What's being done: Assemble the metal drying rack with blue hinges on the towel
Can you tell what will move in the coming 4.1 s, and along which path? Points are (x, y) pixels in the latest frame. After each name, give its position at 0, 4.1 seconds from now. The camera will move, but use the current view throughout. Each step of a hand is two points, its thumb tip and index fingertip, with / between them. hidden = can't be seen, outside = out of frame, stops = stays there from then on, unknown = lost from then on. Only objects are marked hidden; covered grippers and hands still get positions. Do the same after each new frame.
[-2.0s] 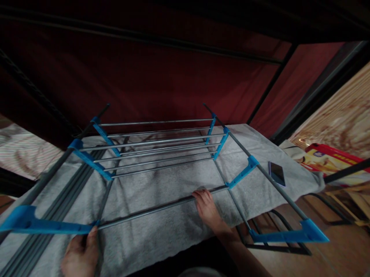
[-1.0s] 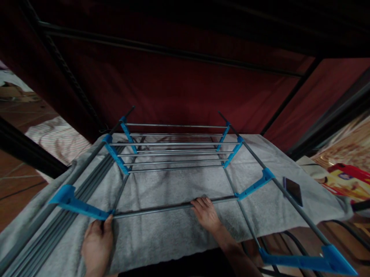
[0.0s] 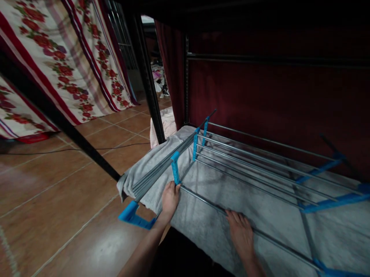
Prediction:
left hand: (179, 185)/(179, 187) (150, 185)/(152, 181)
right hand: (231, 220)/(223, 213) (232, 237)/(225, 233)

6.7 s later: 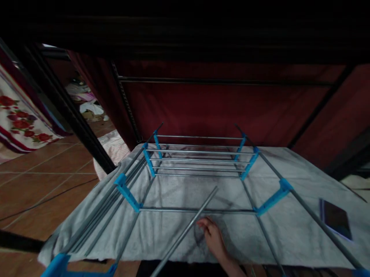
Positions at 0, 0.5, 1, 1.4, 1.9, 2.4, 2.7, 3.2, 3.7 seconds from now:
gray metal rod: hidden (199, 232) (191, 218) (188, 204) (188, 202) (188, 207) (189, 214) stops
right hand: (204, 228)/(197, 227) (222, 219)/(219, 214) (224, 206)/(220, 208) (219, 210)/(216, 209) (223, 203)/(217, 200) (222, 209)/(214, 201) (223, 213)/(214, 207) stops

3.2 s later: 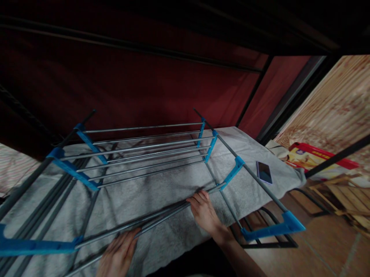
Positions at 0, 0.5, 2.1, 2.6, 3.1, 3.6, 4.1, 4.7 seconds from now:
gray metal rod: (158, 221) (159, 219) (169, 211) (168, 209) (166, 212) (165, 214) stops
left hand: (137, 242)/(140, 230) (137, 241)/(140, 228) outside/(44, 259) unknown
right hand: (194, 205)/(183, 202) (193, 204)/(183, 202) (186, 208)/(180, 205) (186, 209)/(181, 204) (161, 226)/(149, 221) (80, 253)/(67, 249) (75, 255)/(62, 250) (66, 259)/(65, 250)

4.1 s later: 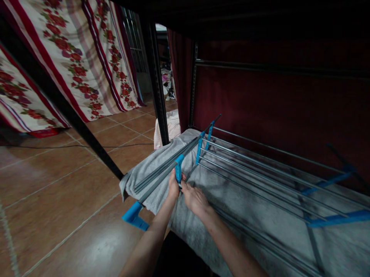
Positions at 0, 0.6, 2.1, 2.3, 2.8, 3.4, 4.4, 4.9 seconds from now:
right hand: (184, 190)/(180, 182) (182, 188)/(181, 183) (183, 189)/(180, 180) (184, 189)/(180, 180) (184, 190)/(181, 180) (186, 190)/(184, 185) (185, 189)/(183, 188) (185, 188)/(183, 188)

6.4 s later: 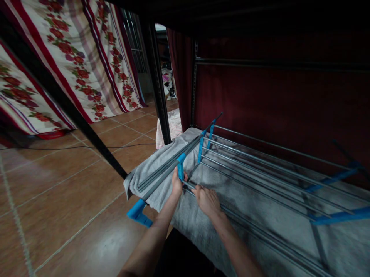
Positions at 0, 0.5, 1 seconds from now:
right hand: (194, 190)/(195, 192) (205, 197)/(205, 199) (206, 198)/(206, 202)

